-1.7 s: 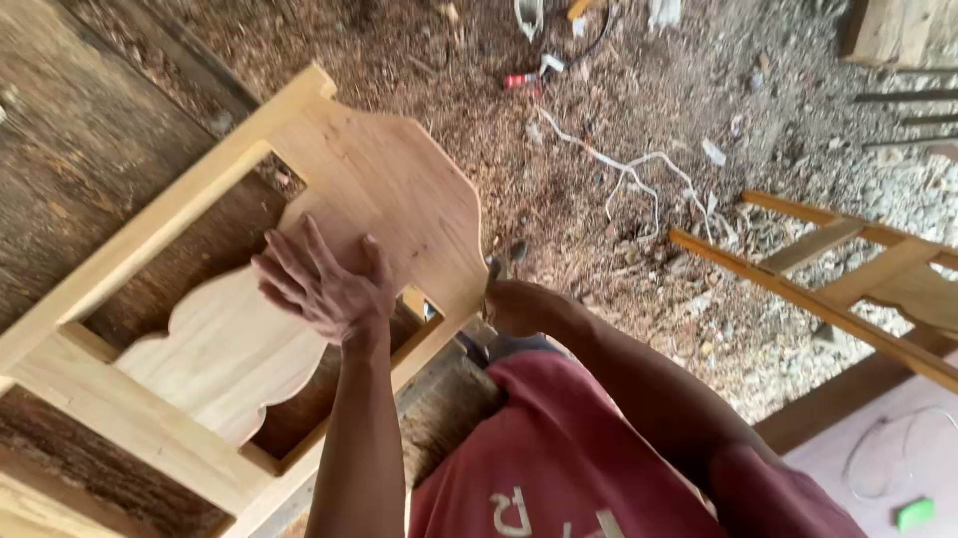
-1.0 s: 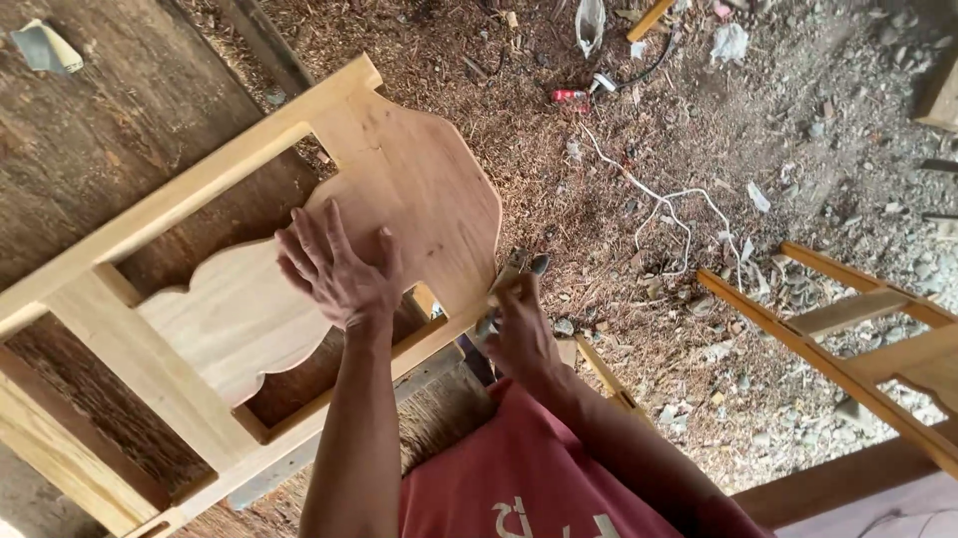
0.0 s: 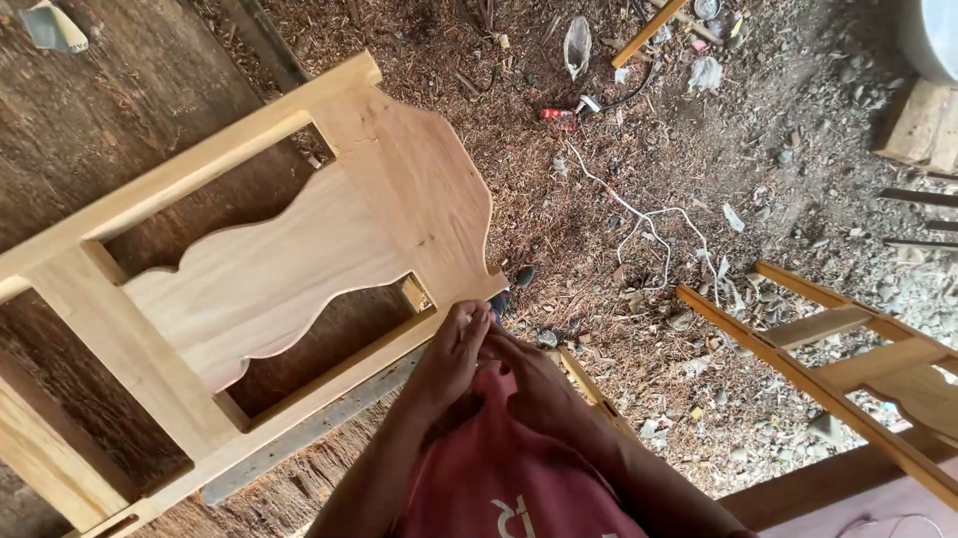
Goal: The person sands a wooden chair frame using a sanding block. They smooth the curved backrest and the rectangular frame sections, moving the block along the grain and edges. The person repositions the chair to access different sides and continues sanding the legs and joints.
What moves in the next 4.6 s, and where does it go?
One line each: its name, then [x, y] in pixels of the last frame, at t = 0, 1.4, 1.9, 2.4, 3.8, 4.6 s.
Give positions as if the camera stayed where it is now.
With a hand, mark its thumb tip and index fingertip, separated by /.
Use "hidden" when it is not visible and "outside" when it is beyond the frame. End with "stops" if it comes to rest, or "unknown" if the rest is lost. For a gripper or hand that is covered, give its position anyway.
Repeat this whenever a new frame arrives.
sanding block: [484, 336] [493, 267] [488, 266] [489, 271] [480, 271] [487, 251]
pale wooden chair back frame: [247, 299] [216, 300] [214, 303] [222, 308] [216, 301] [217, 294]
left hand: [490, 315]/[492, 308] [371, 182]/[316, 151] [369, 186]/[312, 148] [370, 188]/[316, 154] [371, 192]/[320, 162] [375, 183]/[319, 155]
right hand: [519, 394]/[470, 333] [512, 309]/[491, 289] [514, 305]/[495, 290] [513, 309]/[496, 304] [470, 310]/[466, 292] [474, 290]/[482, 259]

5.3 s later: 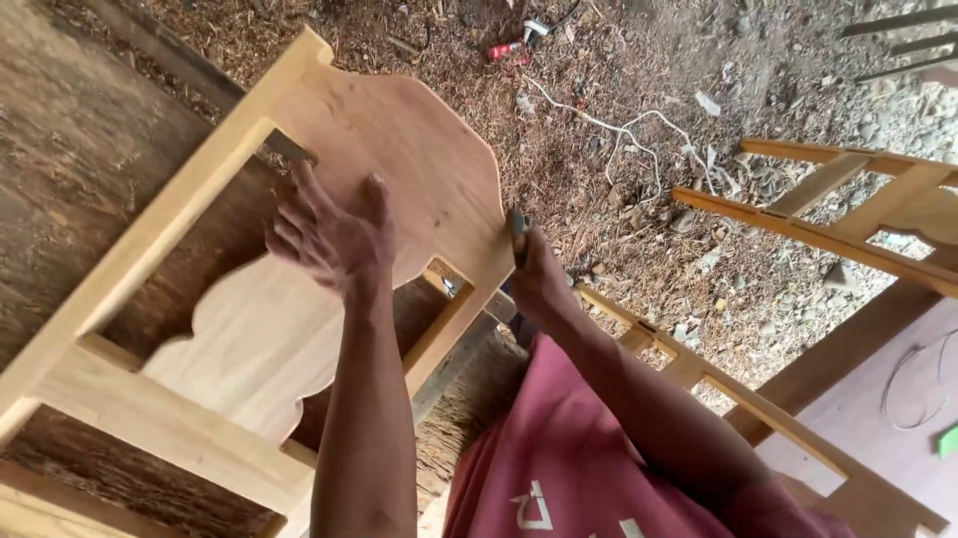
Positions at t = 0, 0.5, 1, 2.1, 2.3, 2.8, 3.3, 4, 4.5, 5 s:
sanding block: [518, 235] [513, 232] [516, 217] [517, 230] [513, 219] [511, 201] [513, 226] [509, 214] [510, 214] [658, 136]
pale wooden chair back frame: [251, 347] [245, 349] [255, 347] [265, 346] [257, 349] [257, 341] [256, 347] [262, 341] [275, 329] [286, 318]
left hand: [371, 179]/[304, 162] [371, 177]/[299, 160] [372, 185]/[305, 166] [378, 183]/[313, 169] [375, 184]/[304, 169] [375, 185]/[309, 171] [374, 185]/[305, 170] [376, 183]/[307, 165] [384, 173]/[314, 157] [538, 227]/[516, 177]
right hand: [518, 259]/[515, 256] [502, 275]/[501, 261] [501, 283]/[515, 207] [504, 274]/[518, 215] [499, 279]/[512, 211] [496, 243]/[513, 181] [508, 272]/[516, 201] [505, 246]/[489, 222] [512, 251]/[508, 205] [656, 159]/[657, 122]

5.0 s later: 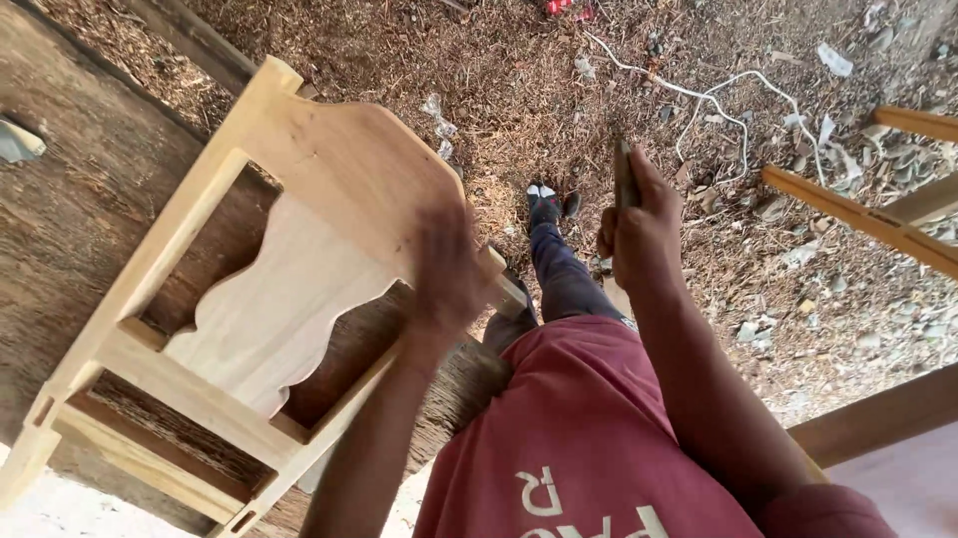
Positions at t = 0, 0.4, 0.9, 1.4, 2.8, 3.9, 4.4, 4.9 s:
sanding block: [624, 176] [569, 265] [470, 242] [483, 295] [503, 263] [501, 255] [505, 261] [509, 262]
pale wooden chair back frame: [257, 321] [257, 321] [240, 356] [230, 351] [235, 344] [236, 344] [250, 327] [247, 325]
left hand: [495, 258]/[467, 209] [463, 244]/[457, 203] [294, 230]/[266, 236] [281, 226]/[262, 240] [284, 228]/[266, 240] [282, 221]/[265, 238] [278, 217]/[263, 224] [273, 214]/[259, 223]
right hand: [615, 205]/[630, 156] [565, 284]/[560, 224] [458, 296]/[476, 225] [488, 339]/[469, 274] [498, 329]/[503, 252] [510, 282]/[490, 234] [533, 300]/[493, 243] [536, 292]/[495, 239]

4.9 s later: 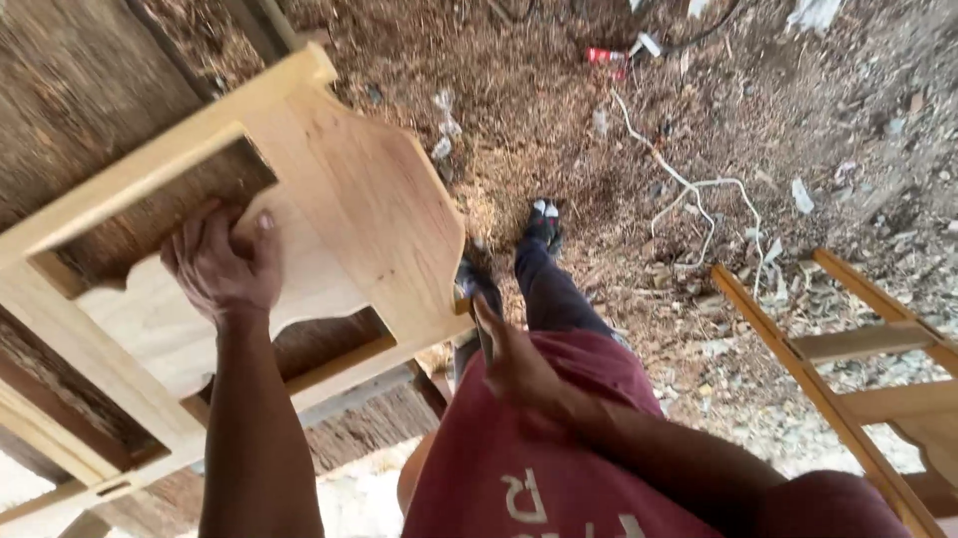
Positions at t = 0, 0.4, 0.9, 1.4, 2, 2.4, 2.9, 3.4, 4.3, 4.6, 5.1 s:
sanding block: [482, 326] [481, 335] [482, 331] [483, 323] [501, 374] [464, 344] [462, 346] [471, 328] [475, 333] [478, 325] [469, 351]
pale wooden chair back frame: [192, 318] [183, 326] [178, 330] [170, 319] [175, 315] [180, 317] [177, 317] [178, 321] [189, 307] [187, 309] [172, 315]
left hand: [263, 217]/[242, 214] [268, 221]/[239, 223] [262, 224]/[231, 230] [263, 223]/[232, 230] [264, 221]/[237, 229] [269, 224]/[241, 228] [271, 225]/[243, 230] [268, 221]/[238, 227] [264, 228]/[241, 222] [261, 231]/[240, 226] [266, 227]/[240, 242]
right hand: [498, 364]/[476, 299] [493, 340]/[470, 321] [476, 319]/[462, 290] [484, 330]/[475, 306] [489, 403]/[481, 354] [456, 395]/[475, 319] [445, 398]/[466, 325] [459, 380]/[480, 305] [465, 382]/[480, 318] [469, 369]/[485, 306] [465, 402]/[473, 337]

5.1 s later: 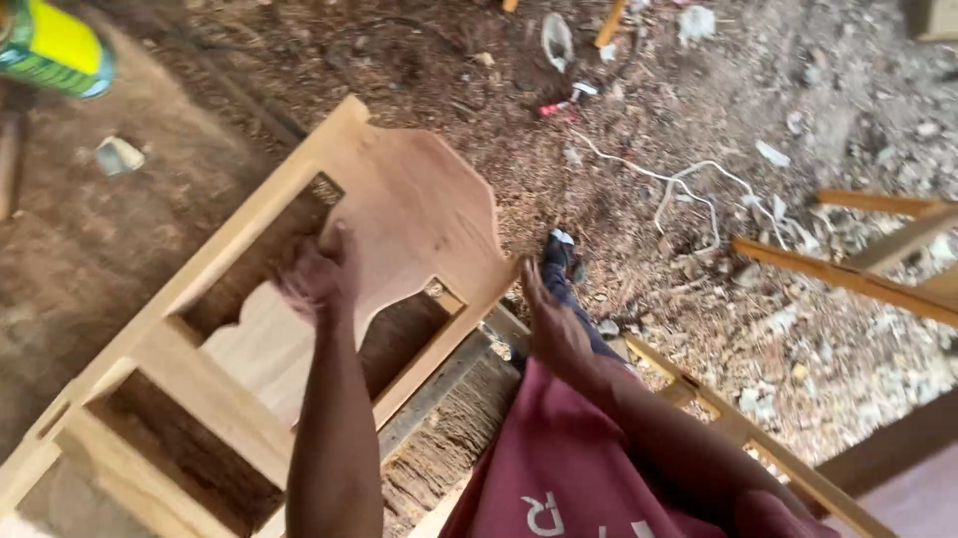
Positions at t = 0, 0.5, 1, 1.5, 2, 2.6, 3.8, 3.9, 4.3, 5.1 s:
sanding block: [527, 276] [524, 266] [522, 269] [605, 269] [633, 109] [629, 39] [452, 310] [466, 307] [467, 304] [455, 310]
pale wooden chair back frame: [277, 336] [280, 336] [277, 330] [281, 335] [303, 331] [303, 331] [305, 322] stops
left hand: [339, 222]/[322, 244] [344, 220]/[319, 243] [341, 221]/[318, 238] [329, 222]/[300, 229] [457, 163]/[386, 172] [530, 235]/[485, 257] [366, 394]/[339, 412] [367, 396]/[339, 412] [367, 393]/[343, 411] [388, 366]/[367, 381]
right hand: [541, 330]/[525, 259] [529, 320]/[519, 247] [528, 331]/[523, 253] [606, 305]/[589, 243] [646, 116]/[615, 92] [633, 44]/[597, 26] [482, 289]/[437, 314] [491, 288]/[442, 315] [492, 287]/[451, 311] [482, 291]/[447, 315]

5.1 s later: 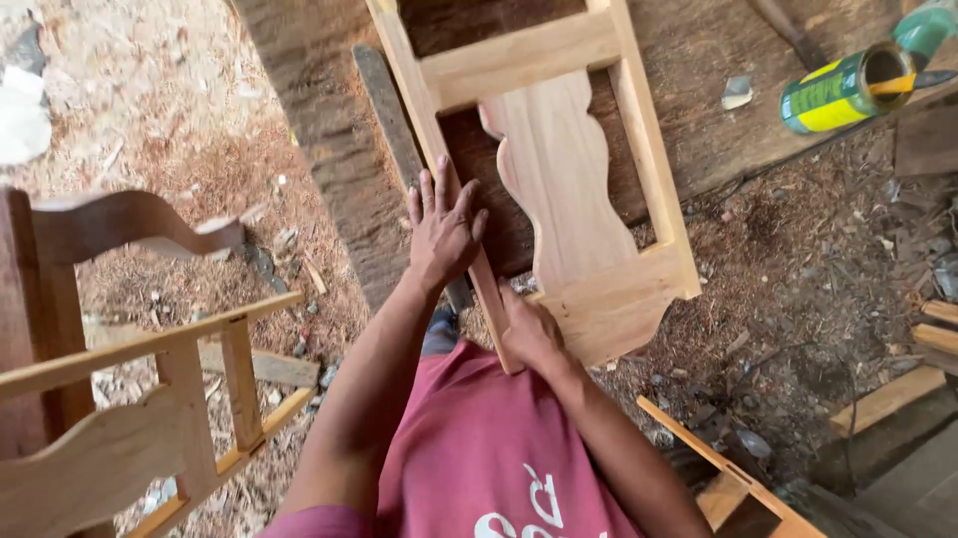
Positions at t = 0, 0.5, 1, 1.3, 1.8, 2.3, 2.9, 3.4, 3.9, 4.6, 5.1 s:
sanding block: [506, 296] [510, 311] [515, 296] [516, 293] [507, 299] [515, 309] [540, 297] [523, 283] [539, 264] [529, 254] [526, 245]
left hand: [489, 213]/[478, 183] [490, 219]/[482, 189] [488, 223]/[484, 194] [486, 222]/[483, 192] [486, 222]/[485, 193] [486, 223]/[485, 193] [488, 223]/[484, 196] [495, 287]/[478, 259] [501, 310]/[472, 293] stops
right hand: [516, 330]/[501, 284] [512, 352]/[511, 289] [526, 327]/[505, 305] [541, 312]/[511, 302] [528, 318]/[505, 304] [532, 347]/[507, 293] [566, 335]/[528, 284] [555, 317]/[510, 279] [581, 284]/[537, 267] [570, 274]/[524, 253] [569, 264]/[521, 244]

